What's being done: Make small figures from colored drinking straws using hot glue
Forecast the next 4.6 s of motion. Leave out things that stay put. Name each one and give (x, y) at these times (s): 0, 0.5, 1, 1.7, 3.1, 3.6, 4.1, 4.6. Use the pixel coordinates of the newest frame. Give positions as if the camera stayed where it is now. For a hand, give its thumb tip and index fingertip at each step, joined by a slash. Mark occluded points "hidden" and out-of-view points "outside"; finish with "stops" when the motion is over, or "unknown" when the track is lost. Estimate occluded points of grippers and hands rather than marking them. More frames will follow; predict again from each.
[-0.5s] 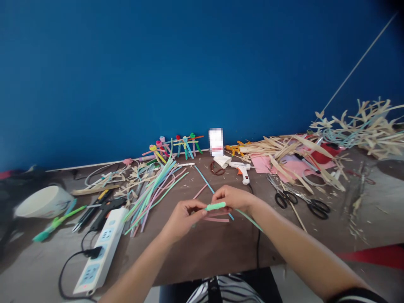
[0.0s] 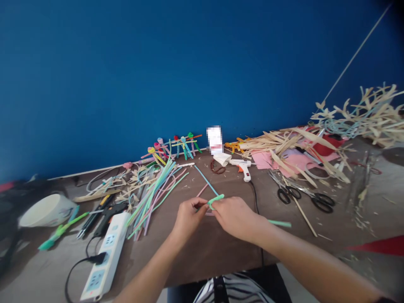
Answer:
green, pink and blue straw figure: (211, 202) (212, 207) (209, 208) (209, 204) (215, 228) (209, 211) (214, 222) (210, 210)
left hand: (207, 206)/(210, 206) (209, 211)/(210, 211) (206, 208)/(211, 209) (210, 208)/(206, 206) (215, 230)/(218, 229) (207, 215)/(210, 213) (212, 225)/(217, 224) (206, 213)/(208, 212)
right hand: (216, 211)/(215, 213) (214, 207)/(218, 212) (215, 213)/(214, 214) (212, 209)/(208, 212) (220, 221)/(220, 224) (213, 220)/(215, 229) (218, 214)/(217, 217) (212, 220)/(213, 227)

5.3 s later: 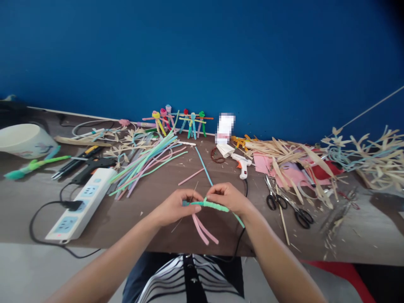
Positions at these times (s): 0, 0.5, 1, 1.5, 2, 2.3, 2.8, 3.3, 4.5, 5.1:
green, pink and blue straw figure: (206, 205) (206, 196) (204, 204) (205, 191) (204, 200) (207, 204) (200, 185) (200, 190) (196, 181) (200, 184)
left hand: (201, 207)/(204, 205) (200, 197)/(201, 199) (200, 204)/(205, 205) (200, 192)/(201, 193) (202, 201)/(204, 203) (204, 203)/(204, 205) (197, 187)/(197, 189) (197, 192)/(197, 192) (195, 185)/(196, 184) (199, 188)/(199, 187)
right hand: (207, 197)/(207, 200) (202, 202)/(203, 210) (210, 201)/(207, 202) (202, 199)/(202, 208) (211, 200)/(209, 201) (207, 199)/(208, 204) (205, 200)/(203, 207) (220, 189)/(218, 178) (203, 205)/(200, 195) (201, 201)/(198, 202)

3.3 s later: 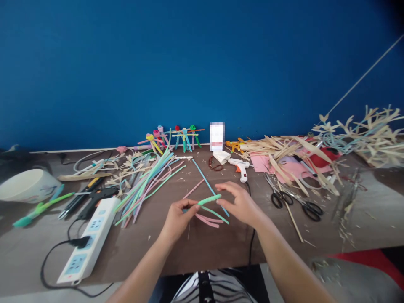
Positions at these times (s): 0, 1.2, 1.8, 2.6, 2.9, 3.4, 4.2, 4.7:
green, pink and blue straw figure: (203, 203) (196, 194) (201, 197) (204, 202) (203, 211) (206, 211) (204, 206) (206, 207)
left hand: (199, 206)/(200, 206) (196, 200)/(197, 198) (200, 201)/(201, 200) (201, 205)/(204, 204) (202, 214)/(208, 213) (204, 214)/(203, 215) (202, 210)/(203, 210) (202, 208)/(207, 208)
right hand: (221, 198)/(217, 187) (207, 218)/(203, 208) (204, 214)/(202, 215) (211, 216)/(207, 209) (212, 209)/(210, 211) (206, 211)/(208, 214) (210, 214)/(206, 213) (212, 211)/(212, 213)

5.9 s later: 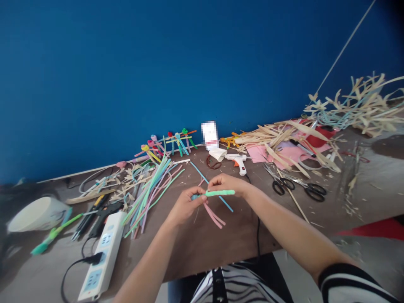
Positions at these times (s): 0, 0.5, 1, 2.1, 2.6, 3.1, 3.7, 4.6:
left hand: (207, 196)/(207, 198) (200, 190)/(201, 190) (203, 196)/(205, 195) (201, 194)/(202, 197) (202, 198)/(205, 199) (203, 199)/(205, 199) (201, 199)/(204, 198) (198, 196)/(199, 199)
right hand: (209, 191)/(209, 195) (205, 193)/(205, 201) (210, 195)/(211, 197) (205, 195)/(205, 202) (210, 196)/(211, 198) (206, 194)/(209, 197) (209, 197)/(210, 200) (202, 197)/(206, 202)

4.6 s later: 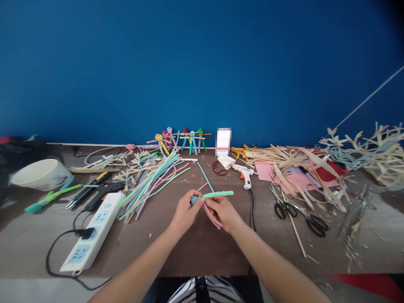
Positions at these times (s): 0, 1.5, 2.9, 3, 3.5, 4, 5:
green, pink and blue straw figure: (208, 196) (212, 212) (208, 210) (212, 213) (215, 213) (213, 203) (211, 200)
left hand: (203, 198)/(202, 201) (207, 211)/(209, 213) (205, 210)/(207, 212) (206, 213)/(209, 214) (210, 213)/(214, 212) (209, 204)/(209, 205) (207, 203)/(208, 206)
right hand: (206, 200)/(208, 206) (209, 204)/(209, 204) (212, 205)/(211, 207) (211, 207)/(211, 209) (212, 210)/(214, 210) (211, 208)/(210, 208) (214, 208)/(209, 208)

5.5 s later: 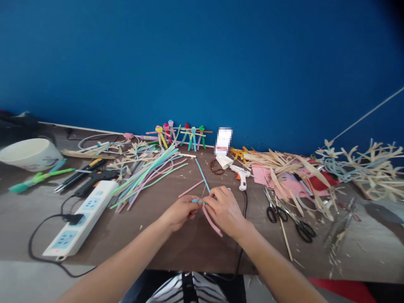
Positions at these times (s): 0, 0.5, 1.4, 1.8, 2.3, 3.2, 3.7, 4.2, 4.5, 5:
green, pink and blue straw figure: (203, 203) (203, 203) (206, 205) (204, 206) (204, 204) (211, 230) (207, 208) (207, 200) (214, 194) (210, 197)
left hand: (206, 204)/(201, 206) (206, 206)/(203, 207) (203, 207)/(205, 207) (203, 207)/(205, 207) (203, 205)/(205, 205) (200, 230)/(202, 231) (201, 203)/(200, 206) (207, 199)/(206, 194) (202, 190)/(211, 191) (208, 199)/(213, 198)
right hand: (207, 204)/(204, 203) (208, 206)/(206, 205) (207, 206)/(210, 206) (207, 206)/(207, 207) (208, 206)/(208, 206) (207, 229)/(211, 226) (208, 202)/(206, 204) (208, 203)/(207, 201) (212, 195)/(213, 194) (209, 198)/(209, 200)

